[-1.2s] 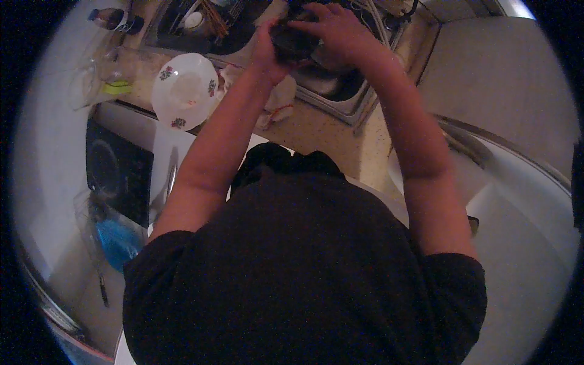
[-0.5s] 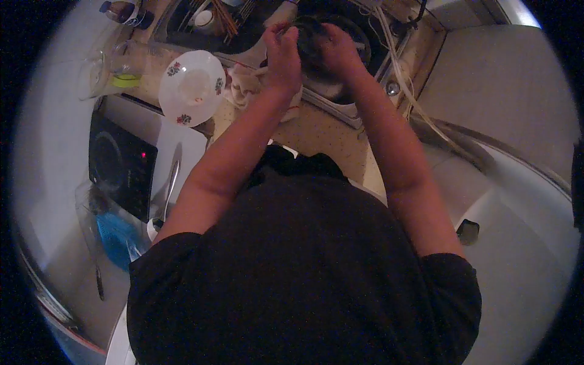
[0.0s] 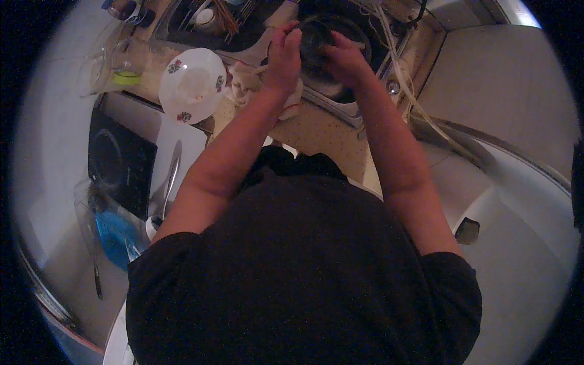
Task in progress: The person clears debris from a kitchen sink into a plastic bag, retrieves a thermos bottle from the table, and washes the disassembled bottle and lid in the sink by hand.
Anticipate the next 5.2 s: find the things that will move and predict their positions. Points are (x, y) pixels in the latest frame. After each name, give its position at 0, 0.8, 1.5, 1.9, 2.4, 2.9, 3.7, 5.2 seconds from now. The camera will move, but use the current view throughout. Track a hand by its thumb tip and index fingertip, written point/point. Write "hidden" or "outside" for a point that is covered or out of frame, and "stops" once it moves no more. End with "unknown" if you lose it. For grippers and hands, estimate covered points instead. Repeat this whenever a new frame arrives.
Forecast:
dark green thermos lid: (313, 41) (329, 25) outside outside outside outside (345, 18) (339, 8)
left hand: (292, 31)/(298, 26) (329, 38)/(329, 30) (242, 19)/(234, 7) outside outside outside (318, 15)/outside outside
right hand: (320, 41)/(312, 35) (339, 40)/(340, 14) outside outside outside outside (366, 13)/(352, 12) outside

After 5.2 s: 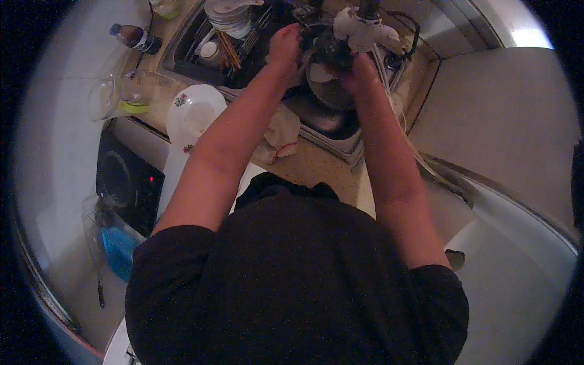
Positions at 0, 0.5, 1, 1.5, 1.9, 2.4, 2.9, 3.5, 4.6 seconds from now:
dark green thermos lid: (329, 51) (340, 64) (329, 77) (154, 58) (127, 78) (131, 83) (123, 64) (120, 58) hidden
clear thermos bottle body: (138, 88) (138, 88) (138, 88) (138, 88) (138, 88) (145, 93) (137, 73) (132, 67) hidden
beige dishcloth with red trim: (280, 133) (280, 133) (280, 133) (280, 133) (280, 133) (280, 133) (280, 133) (280, 133) (289, 116)
left hand: (296, 29)/(299, 27) (325, 37)/(333, 41) (338, 94)/(327, 58) (175, 55)/(144, 46) (144, 73)/(115, 69) (160, 79)/(124, 98) (149, 57)/(122, 75) (140, 46)/(117, 66) (264, 115)/(268, 115)
right hand: (345, 37)/(335, 35) (362, 57)/(355, 51) (322, 98)/(325, 83) (324, 109)/(324, 95) (330, 117)/(330, 106) (329, 121)/(331, 110) (334, 120)/(335, 109) (335, 122)/(336, 112) (307, 119)/(312, 114)

